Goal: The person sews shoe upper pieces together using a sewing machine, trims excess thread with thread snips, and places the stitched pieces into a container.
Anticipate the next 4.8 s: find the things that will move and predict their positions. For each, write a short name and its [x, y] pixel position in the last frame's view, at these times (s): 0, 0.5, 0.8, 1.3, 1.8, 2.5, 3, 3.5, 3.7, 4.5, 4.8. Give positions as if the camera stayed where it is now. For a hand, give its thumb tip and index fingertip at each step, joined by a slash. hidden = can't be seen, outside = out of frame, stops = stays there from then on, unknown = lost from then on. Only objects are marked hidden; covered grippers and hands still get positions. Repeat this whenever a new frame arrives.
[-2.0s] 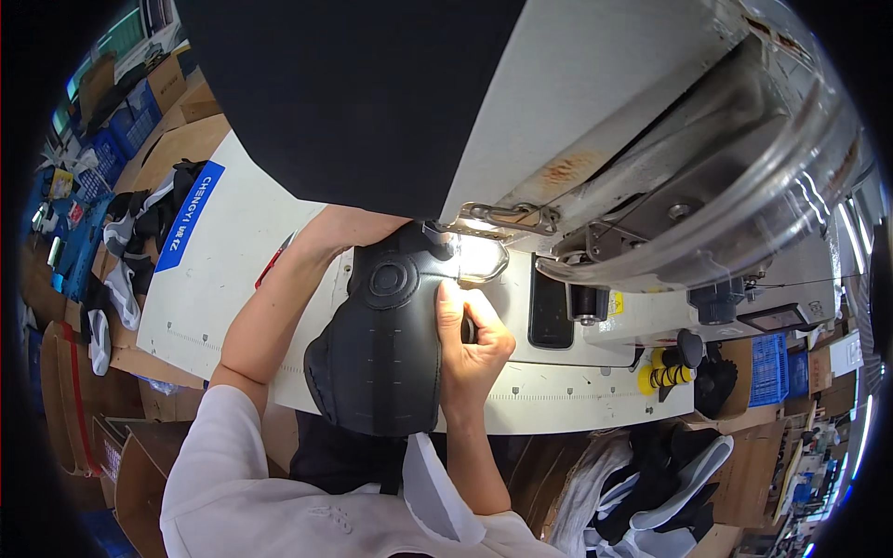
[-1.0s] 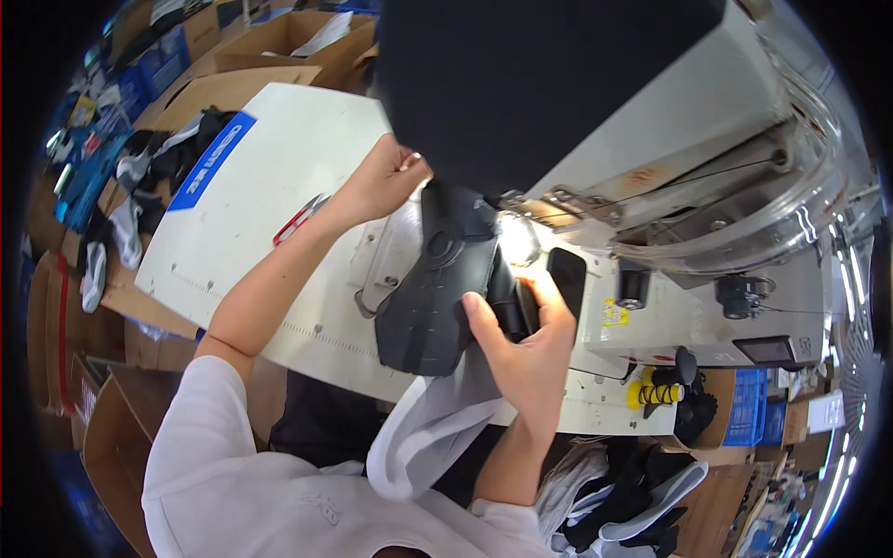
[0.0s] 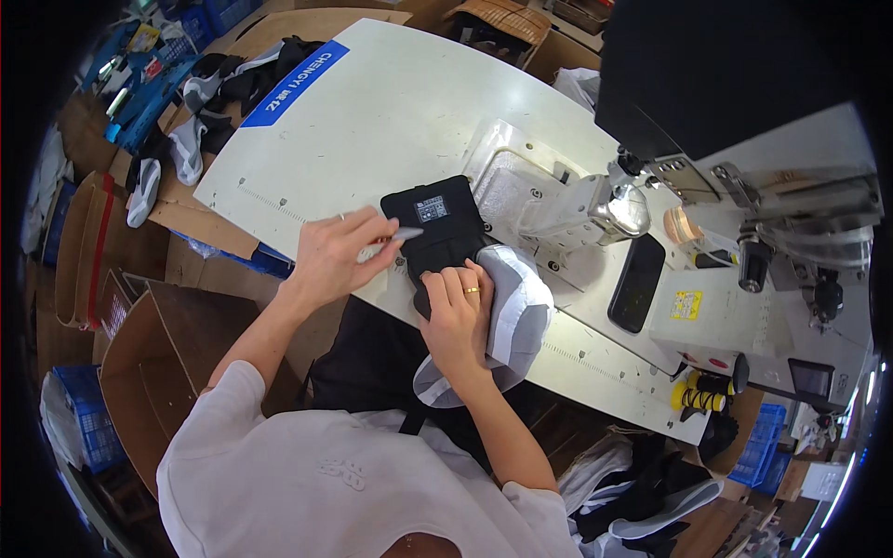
black and grey shoe upper: [467, 279] [479, 292] [594, 436] [619, 511] hidden hidden hidden hidden hidden hidden hidden
black and grey shoe upper: hidden hidden hidden hidden [252, 66] [300, 60] [274, 0] [512, 182] [508, 192] [440, 196] [424, 178]
red thread snips: [391, 239] [438, 199] [373, 129] [369, 119] [377, 128] stops
left hand: [398, 251]/[392, 236] [451, 200]/[444, 190] [377, 147]/[375, 116] [375, 158]/[378, 122] [308, 151]/[295, 121] [304, 79]/[287, 74] [281, 13]/[275, 8] [448, 288]/[458, 257] [438, 289]/[447, 218] [378, 160]/[368, 92] [377, 121]/[377, 107]
right hand: [433, 298]/[429, 281] [427, 295]/[427, 288] [558, 411]/[589, 408] [634, 515]/[651, 513] [718, 483]/[730, 498] [453, 302]/[451, 293] [438, 304]/[448, 287] [503, 251]/[511, 224] [514, 261]/[535, 225] [398, 285]/[384, 253] [390, 293]/[377, 265]

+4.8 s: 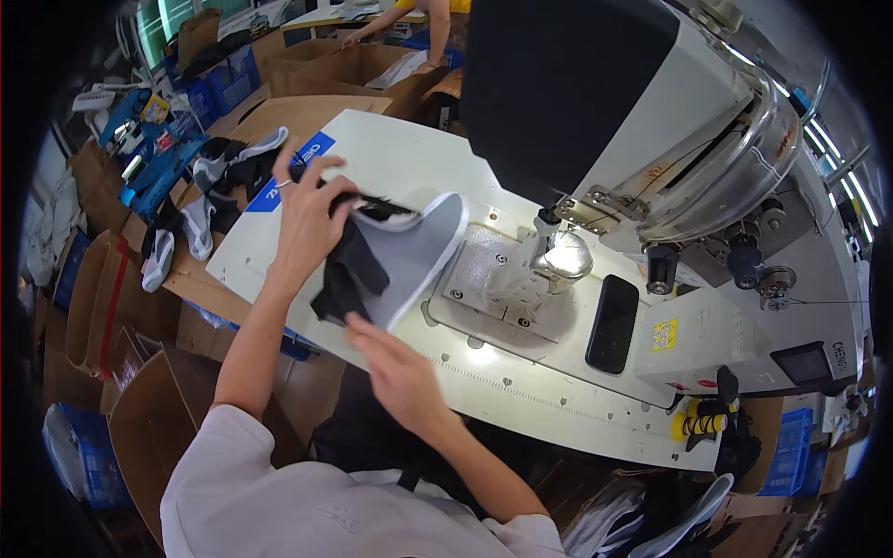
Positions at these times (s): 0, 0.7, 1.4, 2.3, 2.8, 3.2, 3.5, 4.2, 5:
black and grey shoe upper: [384, 254] [451, 223] [495, 254] [532, 271] [500, 254] [521, 263] [538, 236] [527, 260] [528, 266]
left hand: [355, 209]/[353, 197] [469, 130]/[468, 124] [451, 209]/[473, 204] [490, 282]/[524, 269] [498, 266]/[512, 255] [505, 282]/[521, 257] [503, 270]/[519, 237] [496, 281]/[520, 245] [504, 292]/[524, 252]
right hand: [373, 354]/[360, 330] [595, 228]/[595, 229] [620, 244]/[618, 252] [562, 297]/[573, 290] [605, 276]/[602, 274] [568, 303]/[571, 291] [558, 313]/[564, 279] [546, 292]/[559, 275] [535, 299]/[563, 272]

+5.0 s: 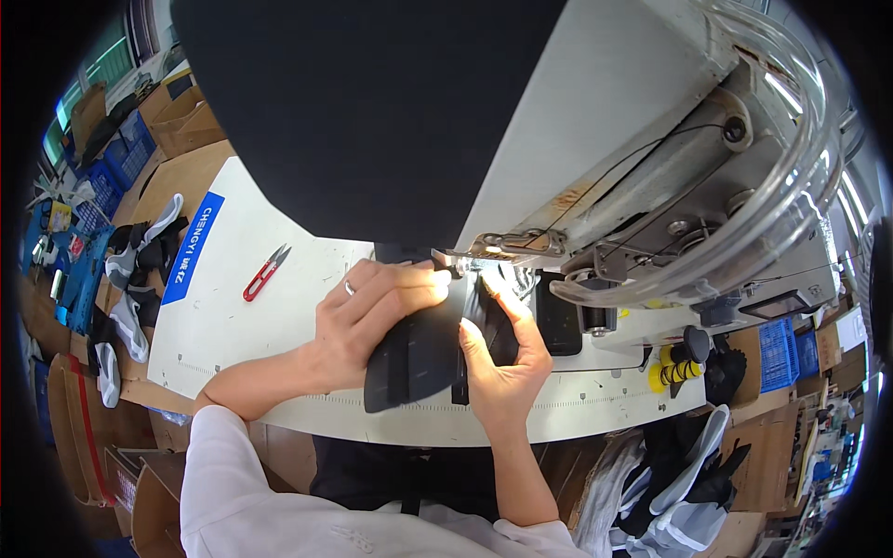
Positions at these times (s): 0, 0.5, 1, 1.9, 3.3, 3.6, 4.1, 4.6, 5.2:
black and grey shoe upper: [430, 335] [443, 340] [437, 329] [446, 307] [444, 279] [448, 279] [425, 259] [434, 257] [383, 221]
left hand: [425, 334]/[432, 289] [419, 332]/[436, 299] [420, 338]/[443, 304] [414, 324]/[444, 303] [425, 308]/[426, 301] [421, 308]/[424, 302] [421, 297]/[438, 290] [415, 285]/[431, 286] [427, 282]/[435, 273]
right hand: [463, 327]/[485, 288] [468, 316]/[479, 305] [470, 319]/[497, 278] [471, 315]/[507, 271] [466, 319]/[494, 277] [477, 310]/[496, 290] [470, 311]/[484, 293] [476, 311]/[493, 295] [484, 300]/[490, 284]

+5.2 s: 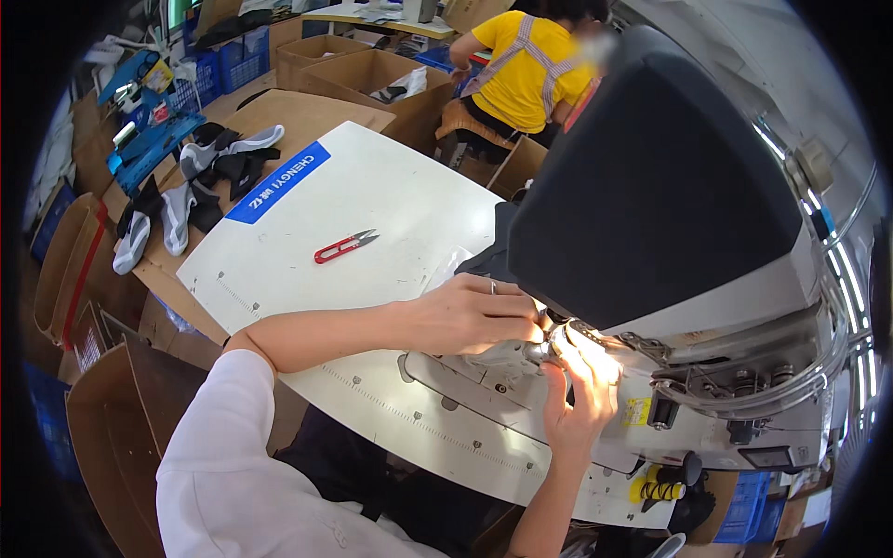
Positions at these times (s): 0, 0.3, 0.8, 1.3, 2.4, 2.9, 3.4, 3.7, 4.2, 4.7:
black and grey shoe upper: [495, 262] [498, 256] [438, 299] [393, 363] [468, 395] [466, 392] [466, 390] [468, 389] [471, 390] [484, 387]
left hand: [511, 331]/[524, 328] [504, 340]/[531, 334] [481, 362]/[501, 271] [316, 276]/[358, 263] [491, 337]/[481, 339] [494, 335]/[479, 340] [496, 326]/[479, 337] [500, 324]/[482, 336] [501, 321]/[484, 331] [493, 426]/[512, 344]
right hand: [545, 366]/[559, 356] [546, 365]/[570, 355] [438, 369]/[469, 351] [487, 408]/[497, 405] [554, 362]/[578, 366] [554, 361]/[572, 358] [570, 355]/[585, 354] [567, 356]/[580, 358] [572, 362]/[584, 355] [533, 404]/[535, 383]

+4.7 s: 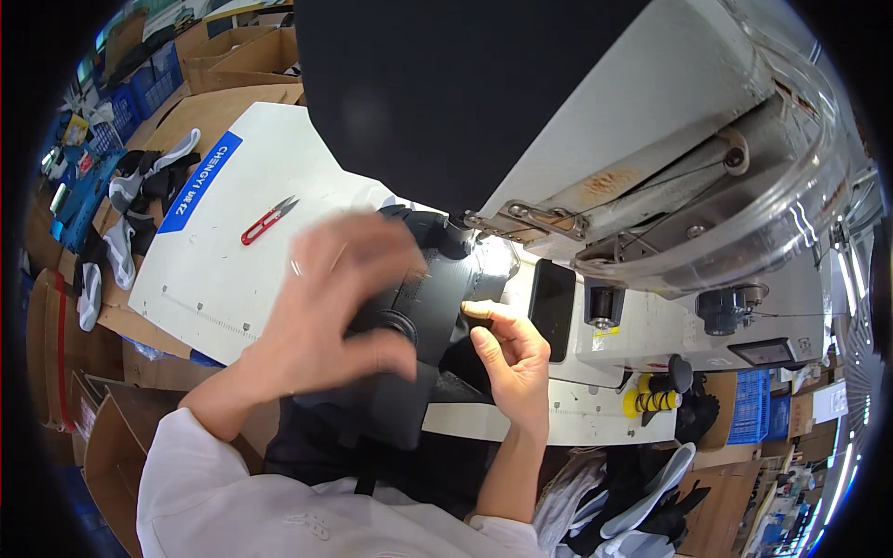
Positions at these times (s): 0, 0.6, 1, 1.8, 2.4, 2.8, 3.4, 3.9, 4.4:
black and grey shoe upper: [412, 321] [425, 328] [421, 306] [426, 298] [451, 326] [449, 307] [459, 311] [453, 315] [453, 316]
left hand: [426, 362]/[421, 265] [431, 439]/[433, 403] [435, 422]/[442, 390] [439, 381]/[454, 346] [401, 366]/[443, 346] [424, 356]/[445, 331] [389, 334]/[443, 313] [380, 331]/[443, 306] [380, 332]/[443, 311]
right hand: [477, 330]/[474, 307] [498, 337]/[476, 319] [507, 322]/[484, 299] [478, 327]/[474, 306] [494, 339]/[466, 334] [507, 313]/[479, 302] [489, 299]/[489, 286] [472, 321]/[486, 288] [471, 311]/[487, 275]

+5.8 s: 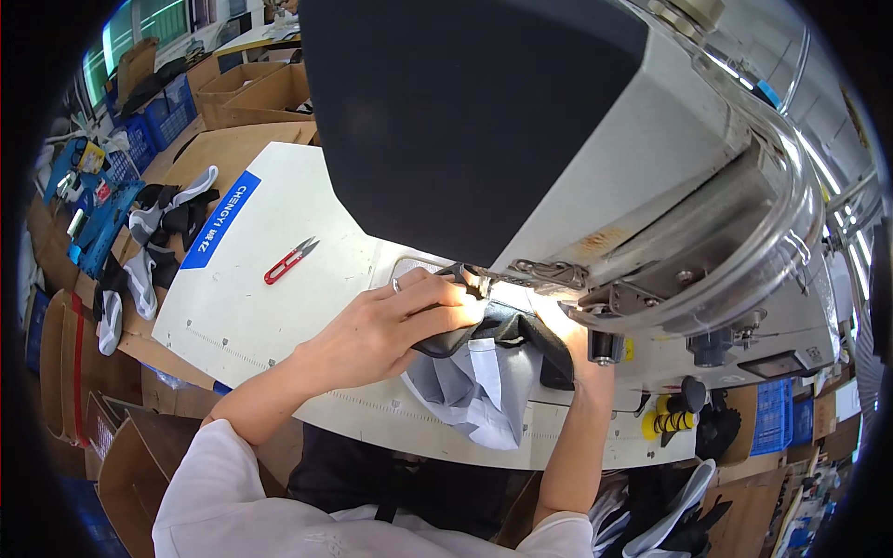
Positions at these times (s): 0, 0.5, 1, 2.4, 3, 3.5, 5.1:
black and grey shoe upper: [481, 346] [454, 359] [407, 390] [430, 293] [430, 295] [438, 293] [364, 386]
left hand: [422, 332]/[469, 313] [403, 315]/[405, 301] [372, 371]/[362, 345] [434, 346]/[453, 341] [432, 343]/[447, 338] [435, 329]/[447, 321] [375, 341]/[389, 280]
right hand: [555, 310]/[558, 296] [495, 350]/[524, 309] [441, 395]/[460, 314] [528, 306]/[522, 304] [528, 310]/[527, 307] [532, 311]/[522, 298] [371, 374]/[417, 386]

